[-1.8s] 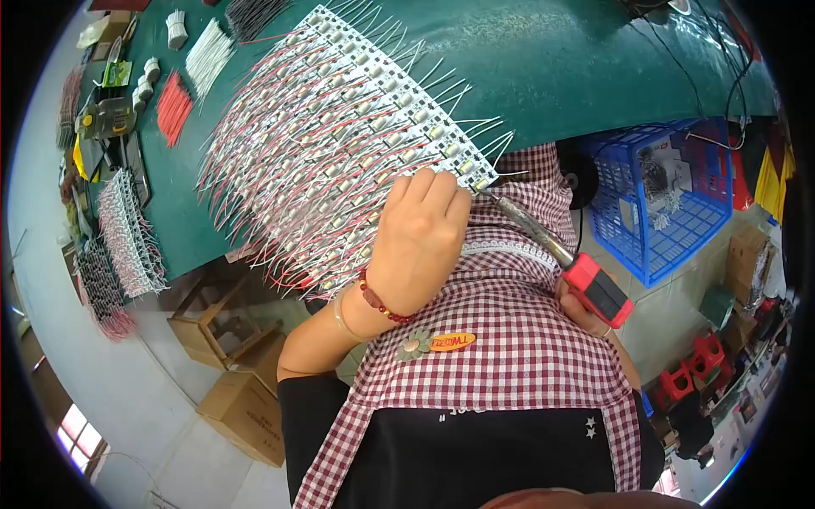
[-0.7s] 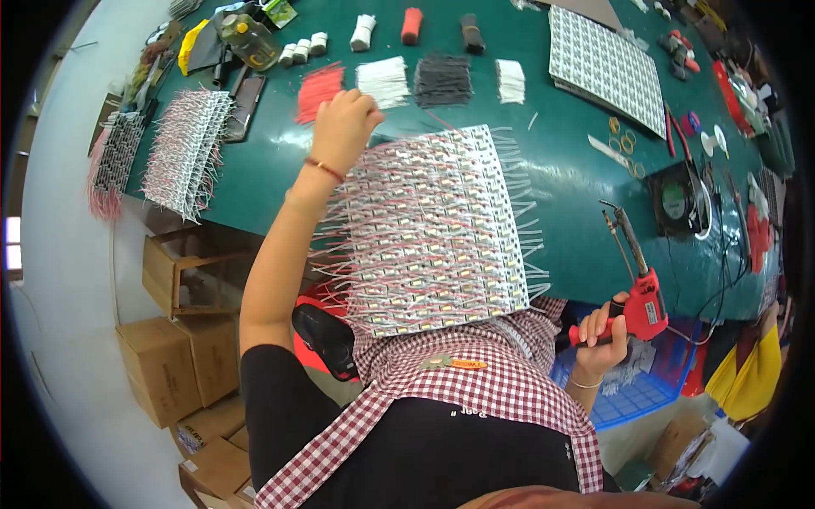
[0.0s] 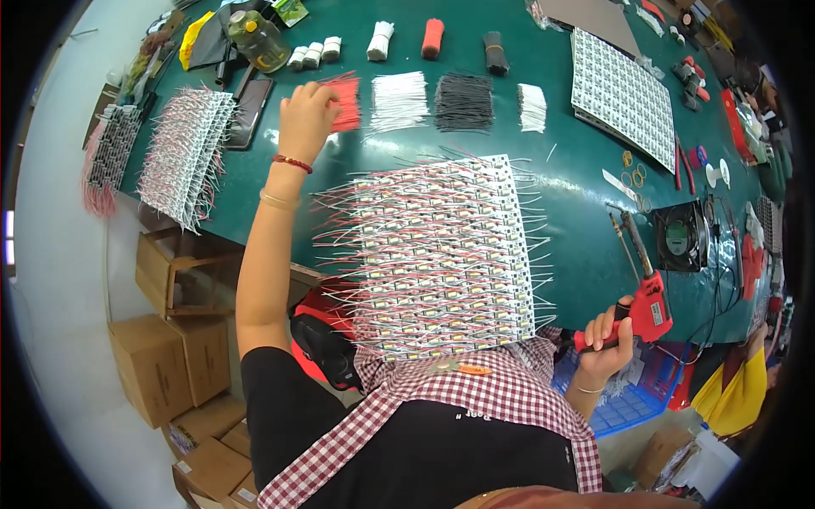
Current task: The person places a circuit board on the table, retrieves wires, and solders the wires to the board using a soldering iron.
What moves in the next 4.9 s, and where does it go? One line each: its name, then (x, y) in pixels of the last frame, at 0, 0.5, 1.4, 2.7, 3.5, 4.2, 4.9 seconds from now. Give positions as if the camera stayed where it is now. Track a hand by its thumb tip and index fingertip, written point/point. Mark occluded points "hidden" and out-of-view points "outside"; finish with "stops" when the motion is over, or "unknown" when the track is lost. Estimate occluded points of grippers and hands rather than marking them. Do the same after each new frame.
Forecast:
red soldering gun: (649, 300) (646, 292) (677, 302) (677, 280) (669, 334) (673, 334) (667, 343)
circuit board panel with red and white wires: (443, 258) (435, 250) (256, 163) (187, 144) stops
white circuit board panel: (624, 95) (624, 95) (624, 95) (624, 95) (622, 97) (505, 280) (533, 271)
left hand: (335, 108)/(333, 104) (457, 365)/(500, 337) (121, 253)/(110, 241) (397, 40)/(404, 29) (561, 70)/(572, 66) (421, 347)/(420, 273) (414, 490)/(414, 491)
right hand: (630, 317)/(623, 298) (634, 314)/(620, 290) (665, 311)/(662, 290) (660, 294)/(652, 270) (651, 343)/(649, 324) (655, 343)/(653, 322) (650, 352)/(647, 331)

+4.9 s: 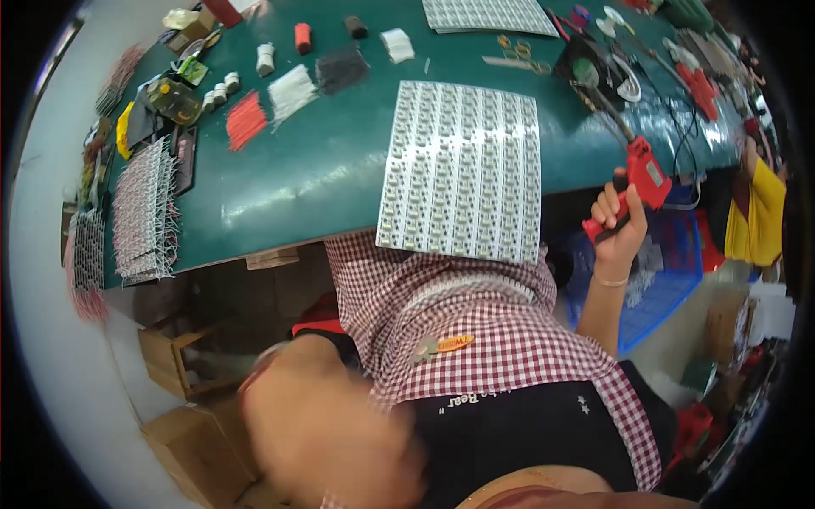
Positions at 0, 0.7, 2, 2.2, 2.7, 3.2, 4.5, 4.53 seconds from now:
red soldering gun: (644, 168) (607, 136) (624, 132) (631, 136) (638, 136) (652, 152) (608, 124) (607, 127)
white circuit board panel: (463, 169) (463, 169) (463, 169) (463, 169) (461, 160) (470, 198) (456, 177) (455, 176)
left hand: (404, 426)/(415, 433) (383, 415)/(403, 419) (399, 438)/(419, 432) (421, 437)/(443, 428) (509, 301)/(536, 278) (427, 289)/(439, 282) (422, 243)/(455, 237) (420, 244)/(454, 240)
right hand: (633, 186)/(617, 169) (607, 155)/(583, 144) (623, 150)/(601, 137) (629, 155)/(608, 141) (633, 155)/(615, 139) (646, 171)/(629, 157) (610, 143)/(590, 132) (610, 146)/(589, 136)

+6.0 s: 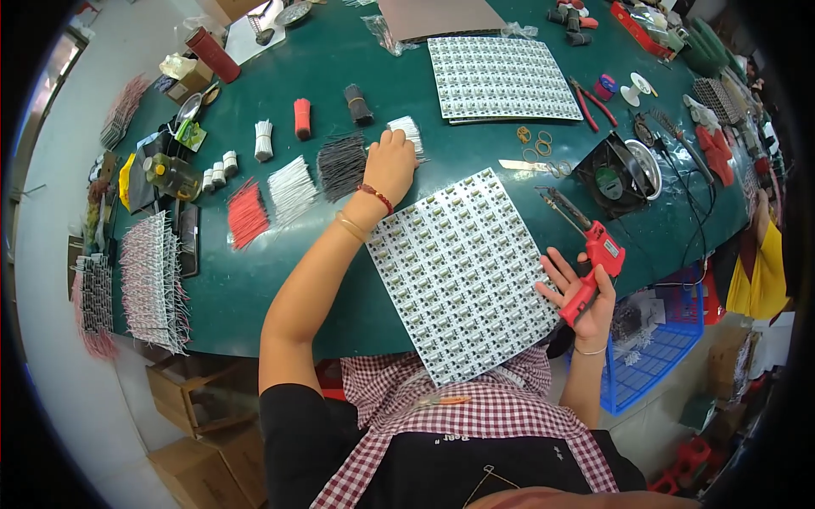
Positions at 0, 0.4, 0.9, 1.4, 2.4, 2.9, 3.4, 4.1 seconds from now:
red soldering gun: (602, 246) (597, 235) (608, 224) (546, 214) (510, 301) (568, 327) (582, 298) (554, 380)
bunch of short white wires: hidden (415, 147) (409, 176) (495, 275) (475, 339) (430, 382) (435, 357) (443, 358)
left hand: (414, 162)/(409, 155) (417, 165)/(417, 162) (403, 172)/(413, 180) (485, 276)/(496, 279) (472, 340)/(471, 341) (430, 381)/(430, 384) (441, 360)/(439, 368) (424, 365)/(434, 357)
right hand: (602, 267)/(582, 257) (596, 253)/(578, 247) (605, 245)/(587, 238) (531, 249)/(519, 232) (481, 338)/(486, 328) (532, 359)/(537, 333) (556, 332)/(554, 307) (537, 407)/(528, 390)

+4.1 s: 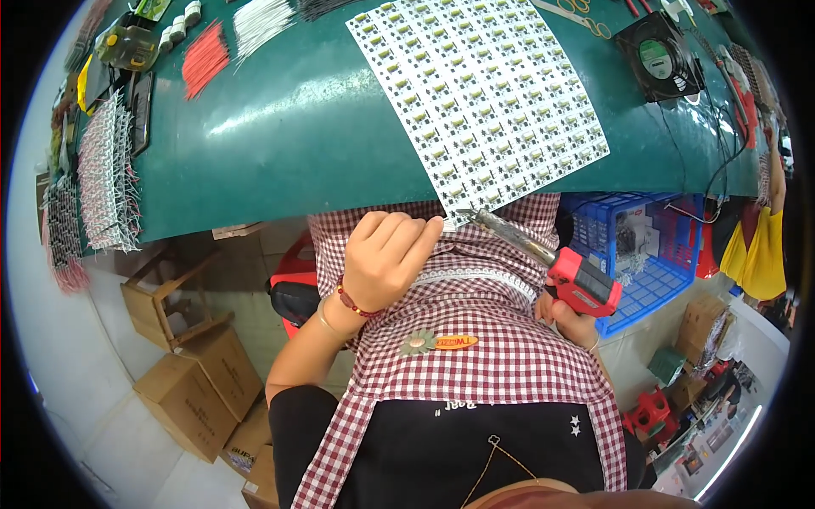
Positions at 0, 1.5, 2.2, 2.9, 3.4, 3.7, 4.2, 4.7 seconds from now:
red soldering gun: (576, 276) (574, 292) (576, 298) (575, 289) (573, 292) (586, 295) (581, 284) (575, 283)
bunch of short white wires: (448, 224) (447, 228) (453, 231) (447, 220) (451, 219) (451, 218) (444, 208) (446, 206)
left hand: (421, 234)/(436, 222) (424, 233)/(435, 226) (431, 234)/(440, 226) (424, 224)/(434, 214) (429, 231)/(440, 213) (430, 229)/(439, 213) (416, 218)/(432, 203) (419, 219)/(434, 200)
right hand: (555, 308)/(543, 285) (535, 320)/(539, 306) (538, 322)/(541, 310) (540, 324)/(543, 318) (538, 328)/(541, 315) (545, 327)/(548, 317) (544, 318)/(545, 306) (539, 319)/(543, 308)

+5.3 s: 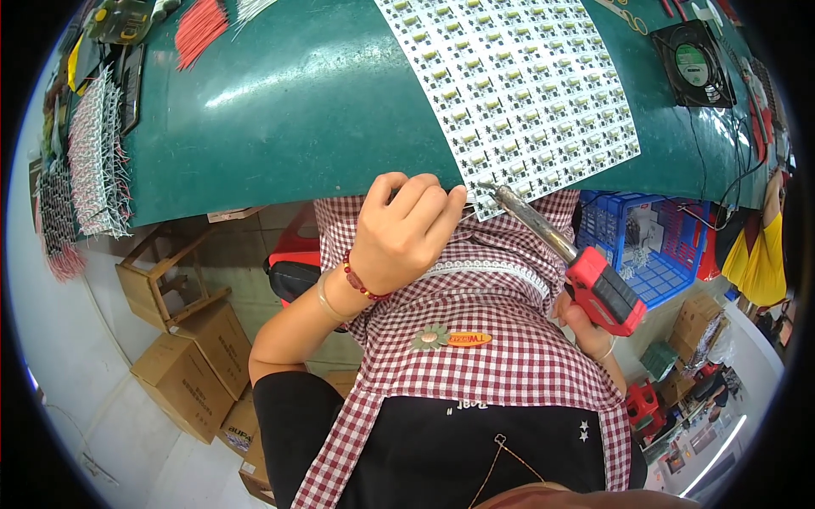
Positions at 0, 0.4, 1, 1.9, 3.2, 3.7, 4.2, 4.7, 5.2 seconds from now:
bunch of short white wires: (470, 196) (464, 190) (467, 190) (466, 191) (460, 177) (461, 176) (462, 177) stops
left hand: (440, 205)/(457, 189) (432, 197)/(450, 187) (442, 201)/(453, 182) (438, 203)/(452, 182) (427, 192)/(449, 173) stops
right hand: (557, 313)/(559, 305) (553, 308)/(557, 299) (552, 311)/(555, 301) (552, 313)/(556, 301) (552, 305)/(554, 289) (548, 303)/(552, 286) (558, 305)/(559, 295) (555, 306)/(557, 293) (560, 307)/(564, 285)

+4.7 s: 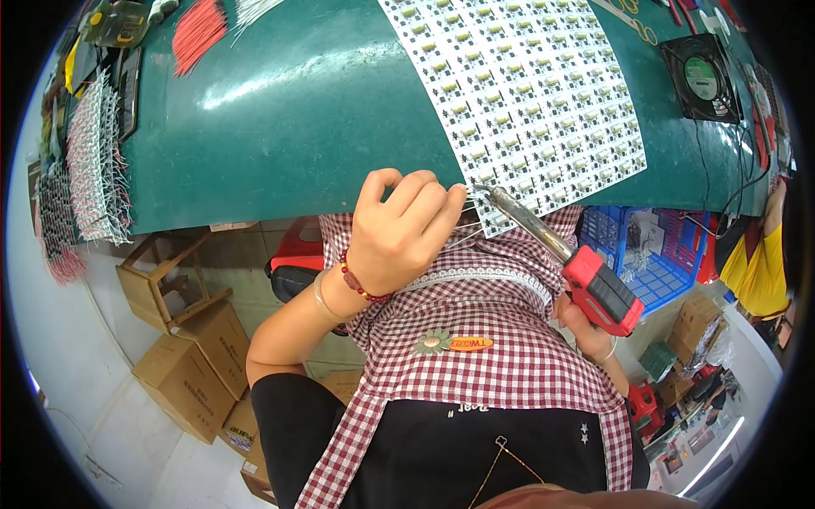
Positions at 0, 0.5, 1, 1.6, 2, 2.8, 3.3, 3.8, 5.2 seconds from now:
red soldering gun: (592, 279) (606, 281) (593, 279) (609, 275) (596, 274) (592, 278) (604, 279) (606, 266) (600, 263)
bunch of short white wires: (470, 193) (468, 195) (468, 194) (453, 198) (464, 183) (467, 183) (467, 183) (460, 173) (461, 166)
left hand: (438, 206)/(456, 190) (438, 204)/(455, 190) (440, 203)/(455, 190) (420, 208)/(440, 195) (436, 193)/(449, 180) (435, 192)/(453, 180) (434, 191)/(453, 179) (429, 186)/(446, 173) (431, 177)/(446, 167)
right hand: (555, 313)/(558, 300) (561, 314)/(565, 293) (555, 314)/(559, 303) (573, 310)/(573, 261) (562, 312)/(565, 275) (554, 315)/(557, 304) (563, 315)/(568, 269) (567, 304)/(570, 259) (561, 301)/(564, 258)

